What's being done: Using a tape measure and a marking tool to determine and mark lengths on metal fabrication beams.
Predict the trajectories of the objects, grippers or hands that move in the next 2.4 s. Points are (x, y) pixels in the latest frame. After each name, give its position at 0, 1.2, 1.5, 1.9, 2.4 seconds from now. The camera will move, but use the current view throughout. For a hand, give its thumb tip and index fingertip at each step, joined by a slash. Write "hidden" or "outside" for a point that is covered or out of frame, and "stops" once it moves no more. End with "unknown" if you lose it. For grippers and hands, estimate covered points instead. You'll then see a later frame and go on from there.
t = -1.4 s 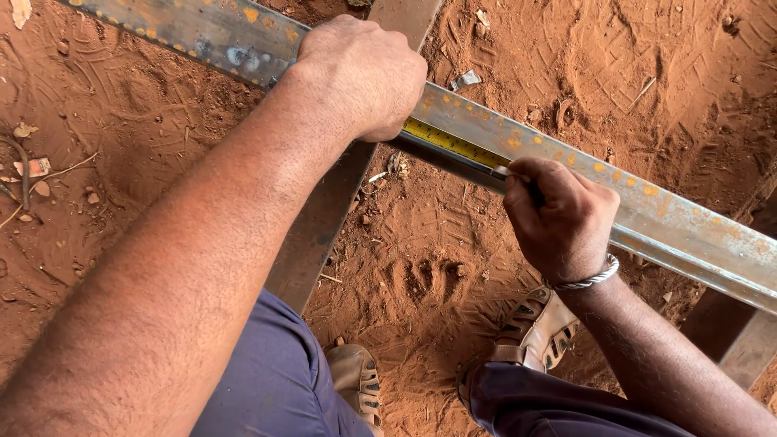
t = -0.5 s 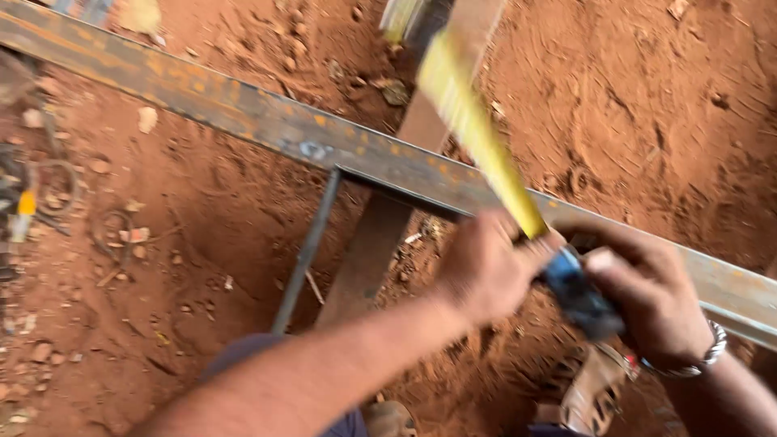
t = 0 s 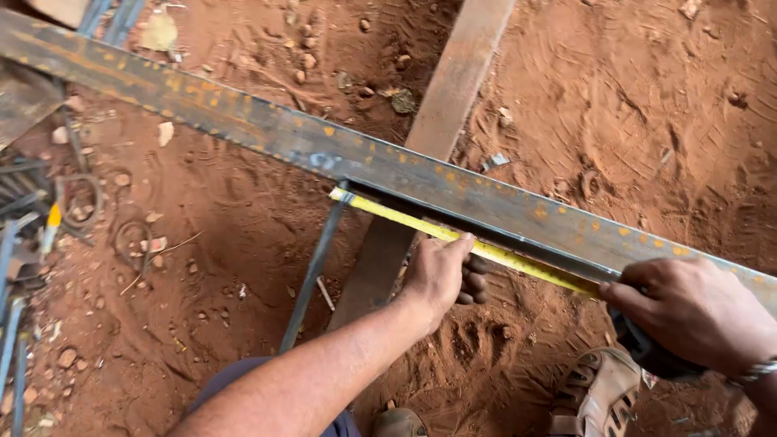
yellow tape measure with blue-black case: (522, 263) (548, 265) (538, 261) stops
right hand: (607, 288)/(627, 300) (605, 281)/(651, 312) stops

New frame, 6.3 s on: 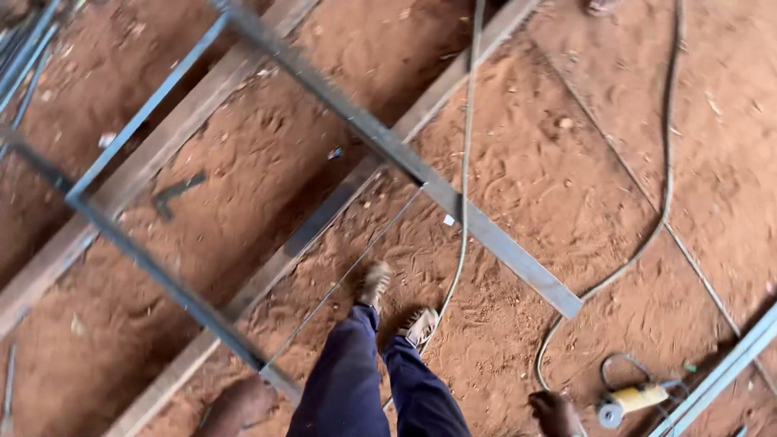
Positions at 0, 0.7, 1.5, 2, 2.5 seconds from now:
left hand: (264, 401)/(259, 404) outside unknown
right hand: (530, 396)/(528, 396) (426, 344)/(432, 340) (515, 163)/(517, 165) unknown

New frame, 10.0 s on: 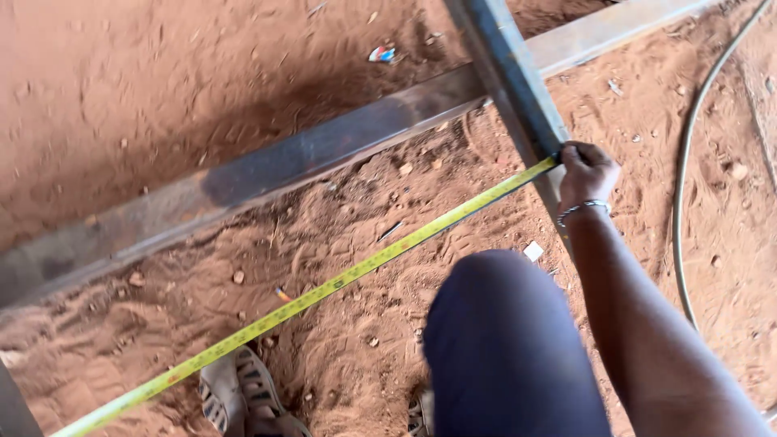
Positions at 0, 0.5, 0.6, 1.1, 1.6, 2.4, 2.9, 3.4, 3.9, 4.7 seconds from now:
yellow tape measure with blue-black case: (303, 301) (416, 227) (426, 224) (426, 222) (427, 219) (426, 220) (427, 221) (416, 227) (394, 240) (398, 239)
white chalk marking stick: hidden (565, 159) (566, 161) (545, 183) (522, 208) (515, 188) (529, 208) (588, 142) (484, 166) (482, 171)
left hand: (49, 421)/(59, 375) (315, 299)/(301, 274) (322, 290)/(309, 269) (334, 283)/(316, 280) (332, 283)/(316, 279) (335, 283)/(319, 278) (333, 285)/(318, 282) (318, 293)/(305, 287) (308, 306)/(294, 290) (318, 297)/(304, 298)
right hand: (566, 147)/(567, 143) (551, 151)/(554, 146) (551, 149)/(552, 145) (567, 180)/(567, 166) (529, 210)/(530, 210) (519, 195)/(520, 188) (535, 207)/(532, 207) (595, 142)/(594, 137) (492, 166)/(490, 160) (488, 175)/(487, 167)

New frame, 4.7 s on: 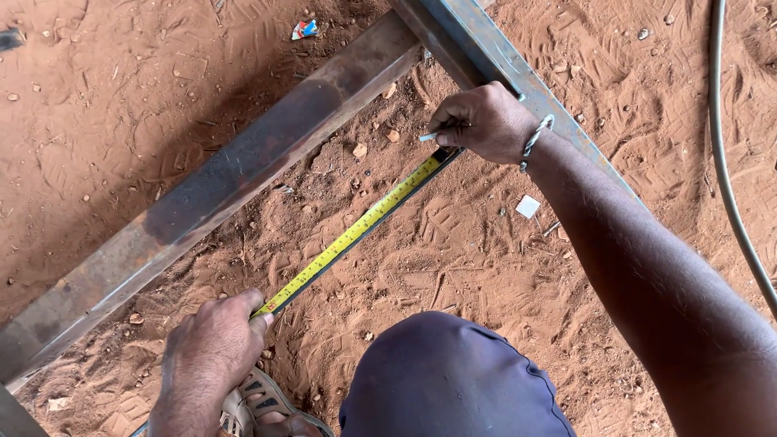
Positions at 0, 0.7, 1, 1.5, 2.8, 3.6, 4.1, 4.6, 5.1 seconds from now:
yellow tape measure with blue-black case: (346, 239) (351, 238) (352, 236) (353, 236) (314, 268) (317, 267) (326, 267) (319, 270) (316, 272)
white chalk marking stick: (430, 137) (415, 184) (409, 207) (401, 206) (375, 188) (378, 194) (360, 262) (333, 263) (330, 267)
right hand: (437, 140)/(435, 131) (441, 176)/(447, 172) (416, 212)/(417, 207) (408, 216)/(408, 209) (377, 196)/(373, 183) (378, 198)/(375, 187) (366, 258)/(362, 254) (343, 271)/(339, 264) (341, 274)/(335, 271)

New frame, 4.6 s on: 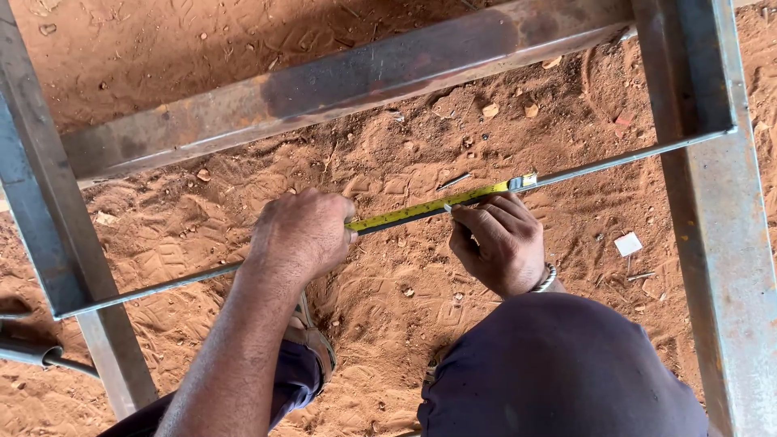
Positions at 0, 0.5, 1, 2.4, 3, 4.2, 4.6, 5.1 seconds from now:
yellow tape measure with blue-black case: (419, 209) (417, 210) (420, 207) (367, 222) (365, 222) (358, 225) (358, 225) (371, 211)
white chalk marking stick: (449, 209) (445, 211) (522, 179) (433, 185) (431, 186) (363, 234) (359, 232) (411, 238)
left hand: (356, 244)/(343, 233) (356, 245)/(341, 233) (354, 244)/(342, 237) (329, 253)/(320, 243) (328, 254)/(318, 244) (317, 240)/(307, 237) (314, 239)/(306, 240) (320, 242)/(312, 242)
right hand: (454, 221)/(458, 213) (450, 223)/(450, 217) (515, 174)/(523, 170) (434, 192)/(435, 180) (431, 190)/(434, 180) (376, 239)/(368, 230) (371, 236)/(368, 231) (421, 243)/(423, 240)

